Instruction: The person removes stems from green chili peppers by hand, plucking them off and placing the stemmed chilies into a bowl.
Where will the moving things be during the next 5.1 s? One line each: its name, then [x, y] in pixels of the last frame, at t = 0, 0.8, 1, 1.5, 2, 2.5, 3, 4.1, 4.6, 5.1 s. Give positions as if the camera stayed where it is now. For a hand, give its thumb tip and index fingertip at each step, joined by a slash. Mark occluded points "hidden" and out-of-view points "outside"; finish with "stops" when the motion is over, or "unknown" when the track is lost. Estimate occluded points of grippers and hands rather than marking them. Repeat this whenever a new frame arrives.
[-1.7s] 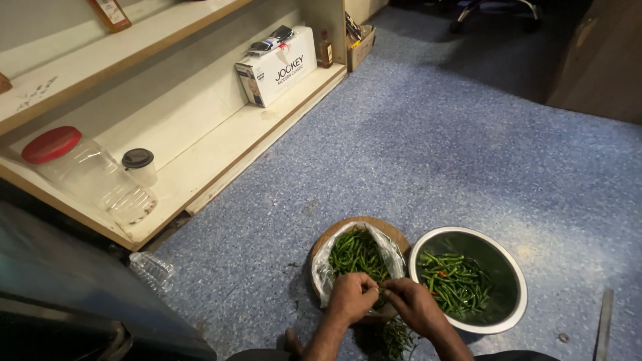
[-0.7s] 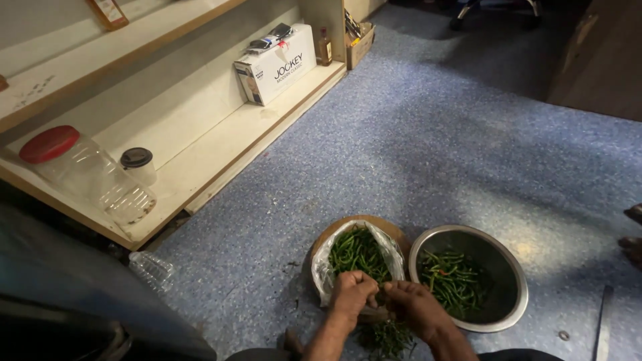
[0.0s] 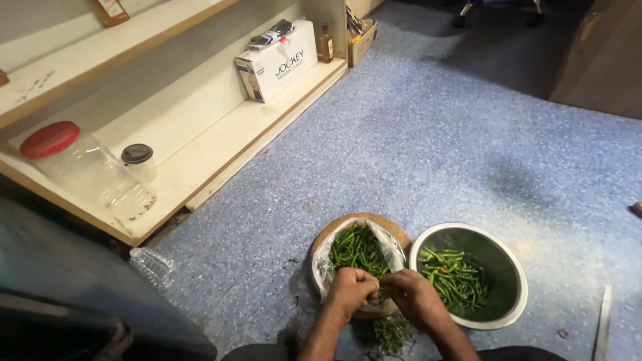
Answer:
small bunch of green chilies: [380, 286] [383, 278] [400, 273] [455, 265] hidden hidden hidden hidden hidden hidden
small bunch of green chilies: hidden hidden hidden hidden hidden [382, 287] [378, 284] [391, 278] [385, 277] [383, 276]
left hand: [375, 285]/[378, 286] [374, 274]/[375, 279] [363, 265]/[365, 268] [384, 325]/[384, 325] [378, 332]/[369, 328] [365, 276]/[366, 278] [367, 279]/[368, 273] [387, 282]/[389, 277] [382, 270]/[392, 265] [378, 271]/[379, 269]
right hand: [389, 290]/[384, 281] [392, 277]/[384, 276] [407, 267]/[400, 268] [451, 260]/[451, 255] [385, 293]/[381, 268] [384, 292]/[379, 281] [381, 290]/[382, 282] [397, 273]/[394, 266] [379, 284]/[384, 274] [384, 282]/[385, 272]

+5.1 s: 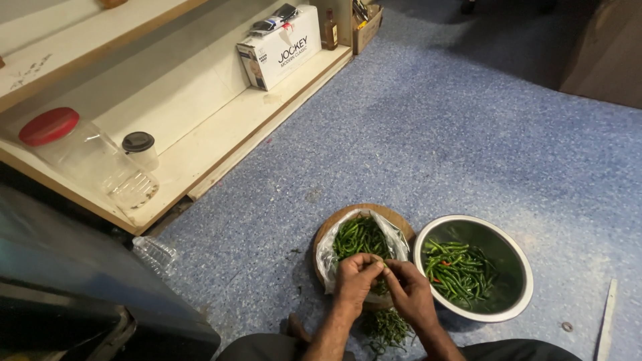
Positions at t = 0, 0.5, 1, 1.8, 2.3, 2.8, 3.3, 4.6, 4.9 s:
small bunch of green chilies: [384, 268] [382, 273] [382, 275] [382, 273] [431, 254] hidden hidden hidden hidden
left hand: [379, 263]/[380, 261] [376, 273]/[377, 274] [374, 271]/[375, 275] [376, 268]/[378, 271] [359, 253]/[363, 257] [382, 302]/[383, 300] [369, 304]/[370, 301] [376, 274]/[376, 266] [375, 268]/[375, 263]
right hand: [385, 274]/[386, 264] [386, 276]/[384, 268] [388, 273]/[380, 272] [390, 269]/[383, 269] [434, 257]/[431, 247] [445, 252]/[451, 246] [374, 296]/[372, 282] [380, 276]/[376, 273] [377, 276]/[374, 269]

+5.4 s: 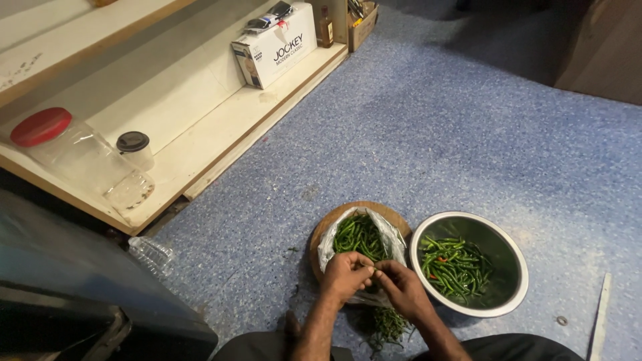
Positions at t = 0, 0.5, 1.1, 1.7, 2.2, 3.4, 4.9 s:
small bunch of green chilies: [375, 270] [374, 270] [375, 270] [374, 269] [397, 262] hidden hidden
left hand: [371, 267]/[370, 266] [370, 270]/[371, 266] [372, 269]/[369, 268] [369, 263]/[366, 265] [362, 254]/[364, 256] [376, 321]/[377, 315] [335, 255]/[337, 239]
right hand: [377, 274]/[374, 270] [378, 274]/[375, 267] [377, 275]/[376, 271] [376, 284]/[376, 265] [404, 258]/[400, 252] [415, 254]/[417, 246] [402, 257]/[396, 249]

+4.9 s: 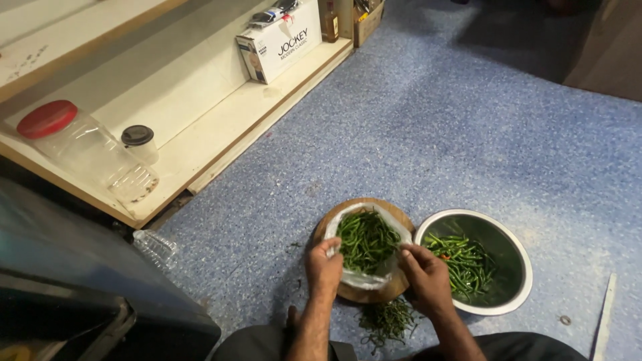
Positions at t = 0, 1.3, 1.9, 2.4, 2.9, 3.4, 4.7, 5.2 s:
left hand: [339, 252]/[341, 236] [351, 252]/[355, 247] [353, 247]/[356, 229] [364, 246]/[363, 235] [367, 246]/[361, 230] [369, 249]/[366, 245] [365, 255]/[366, 250] [365, 257]/[361, 252]
right hand: [405, 255]/[400, 247] [371, 261]/[368, 252] [366, 259]/[369, 253] [370, 256]/[369, 248] [370, 260]/[371, 255] [378, 254]/[383, 244] [372, 265]/[371, 257] [372, 265]/[371, 255]

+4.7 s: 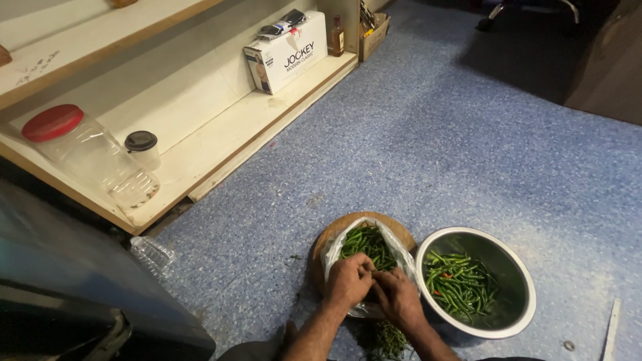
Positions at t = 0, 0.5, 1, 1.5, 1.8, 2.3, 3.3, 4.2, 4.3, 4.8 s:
small bunch of green chilies: [373, 275] [373, 276] [372, 275] [372, 280] [372, 276] [436, 264] hidden hidden hidden hidden
right hand: [375, 285]/[375, 276] [376, 284]/[375, 274] [378, 288]/[372, 276] [373, 284]/[372, 278] [372, 281]/[371, 277] [436, 253]/[440, 242] [388, 279]/[383, 264] [387, 285]/[385, 265] [387, 282]/[382, 270] [394, 266]/[390, 257]

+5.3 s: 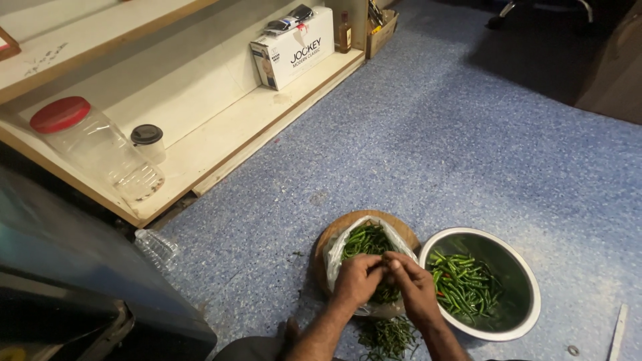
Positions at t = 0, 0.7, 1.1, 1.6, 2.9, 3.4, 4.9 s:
small bunch of green chilies: [386, 264] [381, 262] [382, 269] [384, 268] [432, 254] [456, 264] hidden
left hand: [382, 271]/[383, 263] [381, 265]/[379, 266] [376, 259]/[375, 259] [379, 268]/[379, 267] [378, 268]/[377, 273] [376, 336]/[376, 334] [363, 278]/[364, 277]
right hand: [391, 270]/[385, 260] [384, 275]/[384, 264] [384, 275]/[386, 263] [390, 280]/[386, 262] [427, 256]/[426, 249] [461, 256]/[457, 253] [387, 293]/[382, 275]

